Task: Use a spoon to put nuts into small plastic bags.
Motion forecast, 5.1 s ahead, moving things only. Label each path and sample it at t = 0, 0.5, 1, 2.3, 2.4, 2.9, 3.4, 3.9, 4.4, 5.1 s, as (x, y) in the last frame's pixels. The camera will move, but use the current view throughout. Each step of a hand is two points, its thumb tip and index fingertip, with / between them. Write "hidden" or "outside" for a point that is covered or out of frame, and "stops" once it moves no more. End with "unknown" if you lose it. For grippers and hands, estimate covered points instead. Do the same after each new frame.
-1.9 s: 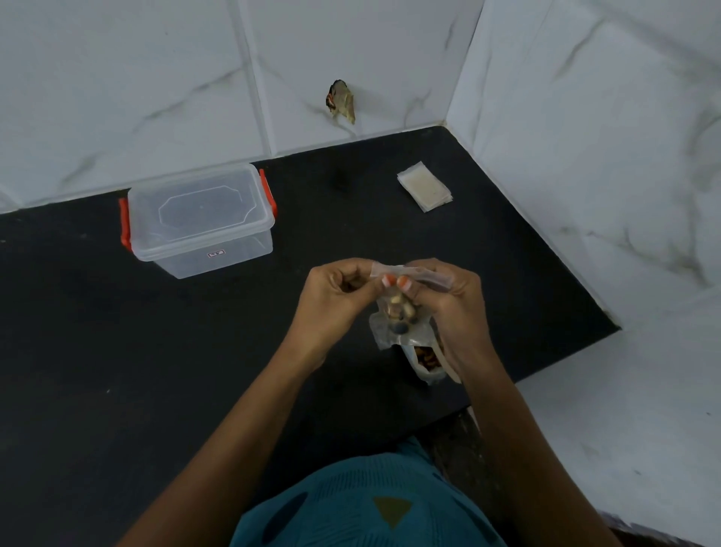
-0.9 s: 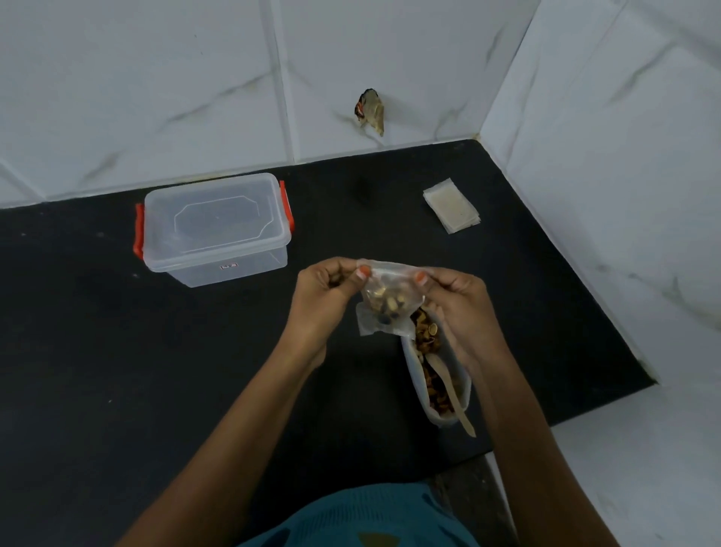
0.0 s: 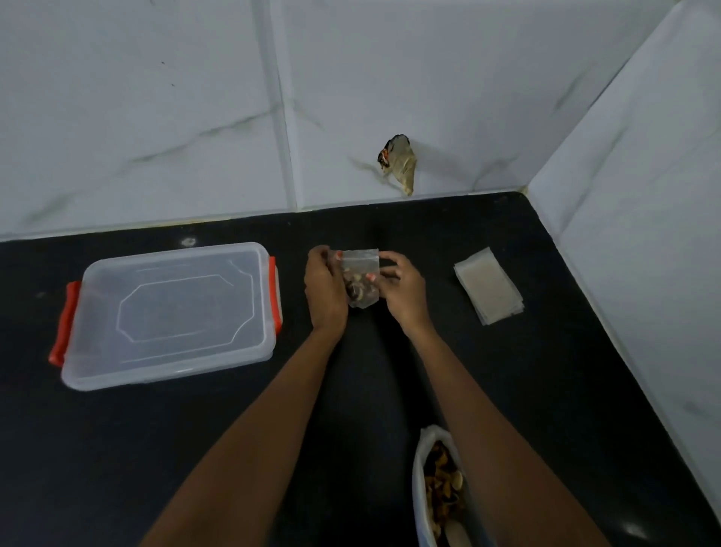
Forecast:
small clear zip bag: hidden hidden (485, 285) (485, 384) (474, 421) outside outside outside outside outside
left hand: (334, 259)/(330, 247) (341, 258)/(326, 238) (469, 286)/(462, 285) (469, 365)/(466, 357) (454, 398)/(454, 394) outside/(381, 493) outside outside outside outside
right hand: (370, 274)/(378, 253) (388, 264)/(390, 251) (504, 286)/(508, 273) (506, 373)/(513, 359) (491, 415)/(496, 398) outside outside outside outside outside

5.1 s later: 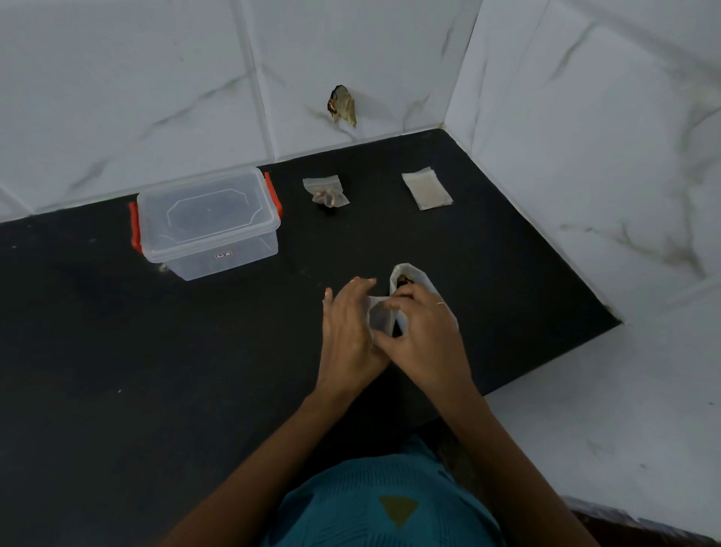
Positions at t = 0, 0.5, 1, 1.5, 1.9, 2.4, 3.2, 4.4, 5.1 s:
small clear zip bag: (380, 318) (373, 316) (381, 322) (387, 332) (395, 338) (391, 335) (383, 323) (389, 325) (391, 326)
wooden spoon: (443, 347) (443, 347) (443, 347) (457, 319) (448, 338) (446, 336) (435, 320) (454, 313) (455, 323)
left hand: (404, 335)/(376, 279) (405, 318)/(385, 280) (407, 330)/(390, 295) (410, 339)/(402, 318) (415, 347)/(413, 315) (411, 342)/(406, 317) (404, 325)/(393, 304) (410, 325)/(398, 304) (412, 327)/(401, 305)
right hand: (369, 324)/(381, 294) (398, 307)/(392, 301) (448, 376)/(446, 345) (465, 319)/(458, 313) (451, 337)/(445, 335) (456, 333)/(446, 332) (450, 336)/(435, 326) (459, 317)/(453, 310) (470, 324)/(458, 320)

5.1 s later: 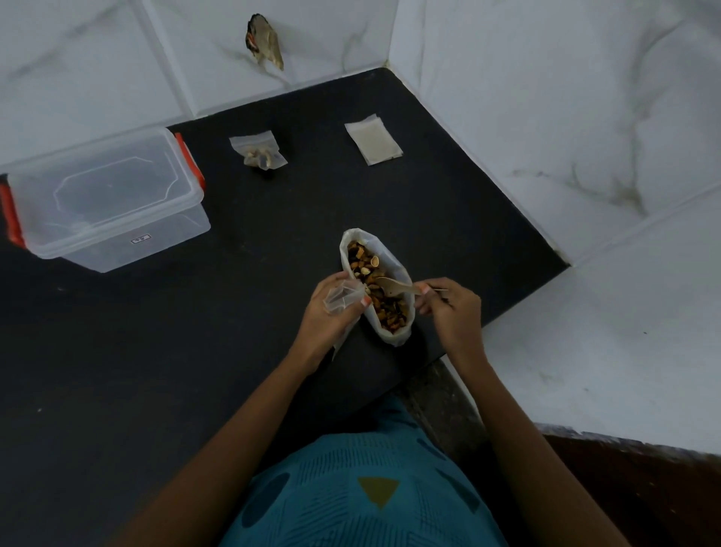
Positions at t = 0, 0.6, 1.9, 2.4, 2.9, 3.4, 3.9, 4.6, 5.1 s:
small clear zip bag: (344, 299) (346, 300) (344, 293) (345, 288) (342, 286) (333, 287) (345, 303) (348, 305) (342, 302)
wooden spoon: (410, 289) (410, 292) (423, 278) (370, 284) (371, 284) (398, 270) (412, 292) (415, 291) (427, 284)
left hand: (365, 298)/(353, 275) (369, 300)/(367, 283) (372, 310)/(346, 270) (378, 293)/(351, 266) (373, 289)/(348, 258) (365, 294)/(338, 262) (370, 311)/(356, 283) (373, 315)/(360, 290) (370, 315)/(350, 281)
right hand: (425, 288)/(413, 285) (430, 287)/(417, 289) (452, 273)/(435, 271) (367, 276)/(359, 281) (373, 279)/(366, 275) (411, 268)/(400, 262) (414, 296)/(409, 290) (432, 283)/(420, 286) (451, 280)/(439, 277)

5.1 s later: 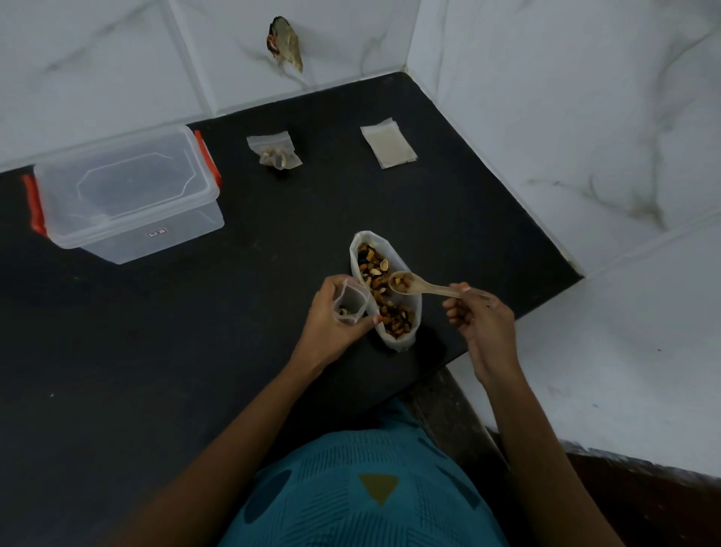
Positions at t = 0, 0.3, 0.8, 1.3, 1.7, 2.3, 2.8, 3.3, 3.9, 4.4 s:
small clear zip bag: (350, 303) (353, 296) (362, 298) (355, 294) (348, 298) (359, 313) (360, 313) (361, 314) (361, 314) (355, 310)
wooden spoon: (436, 290) (424, 281) (383, 296) (397, 297) (439, 280) (417, 299) (413, 297) (415, 300) (418, 301) (433, 294)
left hand: (377, 318)/(359, 283) (383, 311)/(358, 273) (399, 314)/(373, 264) (392, 300)/(369, 268) (376, 306)/(358, 278) (380, 322)/(371, 300) (382, 321)/(373, 300) (383, 325)/(373, 305) (383, 326)/(374, 305) (382, 325)/(365, 293)
right hand: (461, 287)/(448, 284) (453, 273)/(435, 273) (380, 295)/(371, 285) (398, 303)/(388, 290) (451, 277)/(442, 273) (427, 299)/(417, 298) (430, 292)/(418, 292) (429, 293)/(417, 296) (439, 299)/(426, 297) (460, 291)/(448, 288)

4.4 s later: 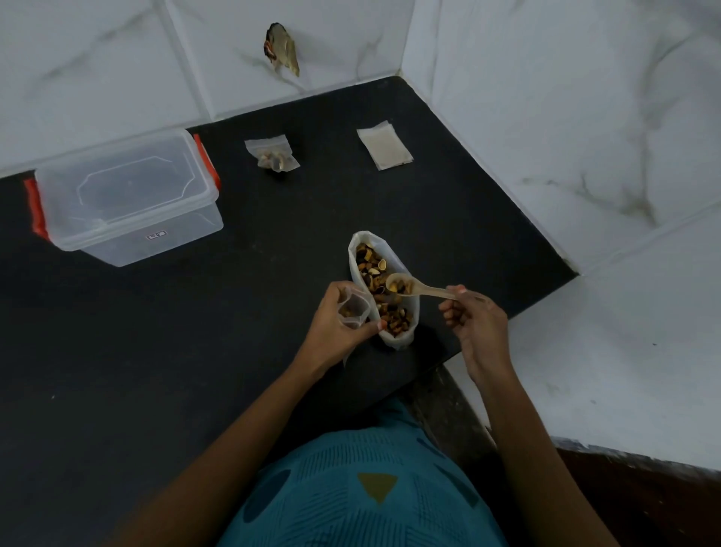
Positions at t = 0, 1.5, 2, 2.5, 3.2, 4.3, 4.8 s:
small clear zip bag: (354, 308) (365, 291) (356, 280) (356, 276) (351, 273) (347, 287) (354, 288)
wooden spoon: (430, 291) (391, 293) (381, 296) (409, 284) (388, 300) (413, 296) (400, 311)
left hand: (381, 323)/(363, 292) (399, 298)/(375, 264) (383, 294)/(361, 261) (385, 284)/(361, 256) (382, 282)/(361, 250) (373, 299)/(348, 262) (379, 303)/(356, 263)
right hand: (458, 288)/(445, 285) (402, 294)/(388, 288) (403, 313)/(390, 297) (438, 301)/(426, 281) (413, 327)/(403, 304) (420, 307)/(411, 302) (406, 308)/(400, 295)

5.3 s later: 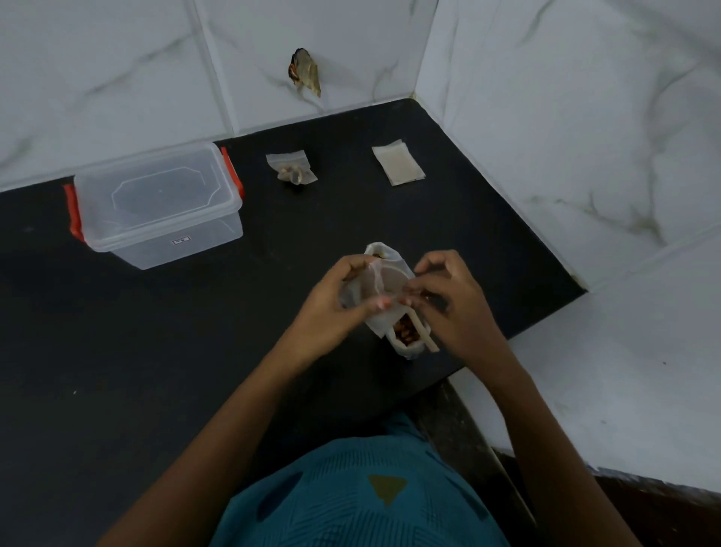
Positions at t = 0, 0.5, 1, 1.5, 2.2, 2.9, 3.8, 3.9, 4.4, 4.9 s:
small clear zip bag: (376, 297) (390, 297) (385, 293) (380, 293) (382, 294) (383, 280) (358, 177) (356, 166) (342, 156) (342, 155)
left hand: (395, 306)/(384, 263) (365, 254)/(373, 253) (378, 262)/(380, 256) (367, 257)/(378, 252) (366, 259)/(371, 264) (362, 250)/(374, 247) (348, 167)/(349, 159) (344, 163)/(343, 150) (326, 154)/(313, 140) (384, 160)/(377, 151)
right hand: (401, 298)/(401, 290) (403, 275)/(412, 241) (410, 263)/(407, 255) (399, 266)/(395, 255) (389, 266)/(384, 259) (396, 255)/(393, 248) (367, 166)/(366, 156) (364, 155)/(369, 142) (354, 142)/(353, 136) (407, 157)/(412, 150)

